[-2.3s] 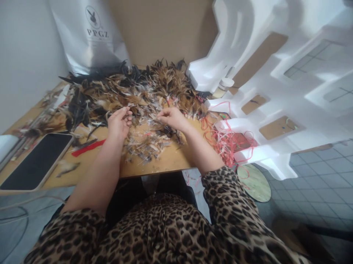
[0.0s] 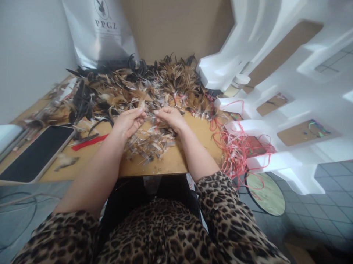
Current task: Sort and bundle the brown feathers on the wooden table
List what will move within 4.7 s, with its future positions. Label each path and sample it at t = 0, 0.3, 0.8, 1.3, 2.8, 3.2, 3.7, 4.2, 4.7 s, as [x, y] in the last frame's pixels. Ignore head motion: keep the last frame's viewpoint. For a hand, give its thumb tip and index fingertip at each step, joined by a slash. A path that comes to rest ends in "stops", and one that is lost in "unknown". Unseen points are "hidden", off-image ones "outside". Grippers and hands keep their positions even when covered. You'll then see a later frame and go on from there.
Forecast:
bunch of brown feathers: [142, 103] [150, 108] [151, 112] [154, 114] [151, 111] [141, 105] [140, 105] [144, 106] [149, 110]
left hand: [144, 110]/[144, 109] [151, 114]/[150, 116] [153, 117]/[155, 121] [153, 120]/[154, 120] [154, 119]/[154, 120] [144, 111]/[144, 112] [143, 110]/[143, 111] [146, 113]/[146, 113] [151, 118]/[150, 117]
right hand: [154, 111]/[157, 116] [151, 111]/[151, 112] [151, 113]/[151, 113] [154, 109]/[156, 112] [150, 111]/[152, 113] [150, 121]/[151, 121] [143, 141]/[143, 143] [150, 121]/[153, 121] [151, 118]/[154, 119]

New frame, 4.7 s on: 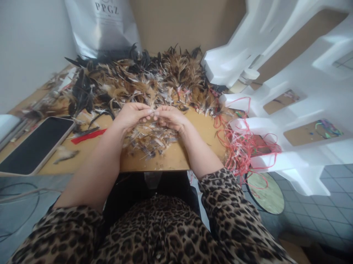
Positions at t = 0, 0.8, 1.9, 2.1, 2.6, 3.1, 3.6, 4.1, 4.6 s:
bunch of brown feathers: [152, 104] [153, 103] [141, 97] [141, 98] [146, 99] [151, 104] [150, 103] [146, 101] [144, 99]
left hand: [154, 112]/[153, 111] [154, 112]/[154, 112] [147, 105]/[146, 107] [146, 105]/[145, 106] [149, 106]/[149, 106] [153, 112]/[152, 114] [152, 112]/[151, 114] [148, 109]/[147, 111] [146, 109]/[146, 108]
right hand: [154, 112]/[157, 114] [154, 105]/[156, 108] [162, 110]/[162, 110] [159, 108]/[159, 110] [154, 116]/[155, 117] [155, 111]/[156, 112] [167, 98]/[166, 101] [165, 107]/[165, 109] [158, 105]/[161, 105]

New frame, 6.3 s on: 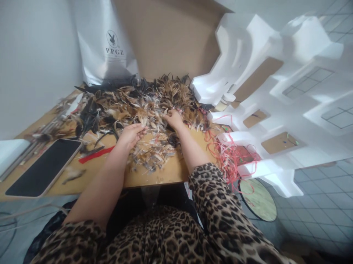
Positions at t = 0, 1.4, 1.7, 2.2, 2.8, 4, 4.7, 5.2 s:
right hand: [163, 115]/[165, 115] [153, 125]/[152, 119] [153, 126]/[150, 121] [154, 126]/[149, 115] [153, 122]/[154, 123] [148, 122]/[150, 124] [150, 120]/[151, 123] [150, 122]/[153, 125]

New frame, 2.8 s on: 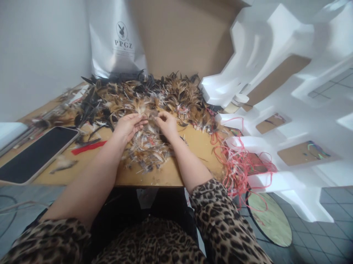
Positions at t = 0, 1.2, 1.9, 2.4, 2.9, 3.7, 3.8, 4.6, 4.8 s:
bunch of brown feathers: [142, 109] [144, 109] [146, 109] [146, 110] [148, 111] [133, 104] [133, 104] [145, 110] [145, 111]
left hand: [144, 117]/[144, 117] [146, 118]/[145, 118] [148, 117]/[145, 117] [149, 121]/[149, 120] [152, 122]/[151, 124] [137, 111]/[137, 113] [138, 111]/[137, 113] [146, 121]/[147, 119] [147, 121]/[148, 119]
right hand: [155, 117]/[156, 118] [149, 116]/[151, 118] [150, 114]/[152, 118] [150, 115]/[154, 119] [149, 116]/[152, 121] [141, 131]/[137, 130] [140, 131]/[137, 132] [154, 117]/[150, 115] [154, 118]/[150, 115]

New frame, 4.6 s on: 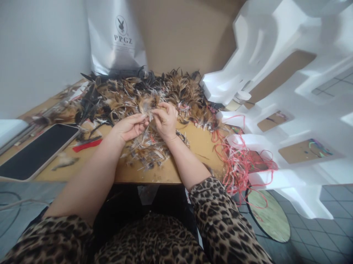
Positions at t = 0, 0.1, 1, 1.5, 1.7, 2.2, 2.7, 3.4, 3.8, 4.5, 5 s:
bunch of brown feathers: [146, 107] [146, 108] [147, 103] [149, 106] [148, 107] [145, 105] [142, 102] [137, 100] [138, 101] stops
left hand: [146, 118]/[147, 116] [147, 119]/[149, 116] [148, 116]/[148, 116] [149, 118]/[150, 118] [150, 120]/[150, 119] [146, 115]/[145, 116] [143, 113]/[143, 114] [141, 110]/[138, 112] [140, 110]/[139, 111] stops
right hand: [155, 114]/[151, 112] [155, 115]/[151, 112] [150, 112]/[151, 114] [152, 112]/[153, 116] [152, 112]/[153, 117] [150, 118]/[151, 120] [148, 123]/[149, 124] [149, 128]/[145, 128] [153, 115]/[154, 115] [151, 116]/[152, 115] [147, 122]/[150, 124]

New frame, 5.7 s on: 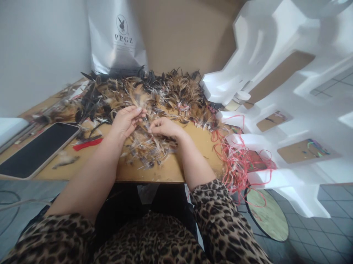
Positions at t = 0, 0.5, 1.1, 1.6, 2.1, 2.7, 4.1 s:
bunch of brown feathers: [138, 99] [144, 103] [147, 106] [148, 107] [145, 105] [138, 102] [141, 104]
left hand: [142, 110]/[142, 111] [144, 113]/[143, 113] [148, 118]/[149, 117] [149, 118]/[151, 118] [147, 117]/[148, 117] [143, 112]/[142, 113] [142, 113]/[141, 112]
right hand: [149, 133]/[151, 133] [154, 114]/[158, 117] [152, 114]/[155, 116] [152, 114]/[156, 118] [152, 112]/[152, 117] [153, 116]/[155, 118] [149, 116]/[150, 115]

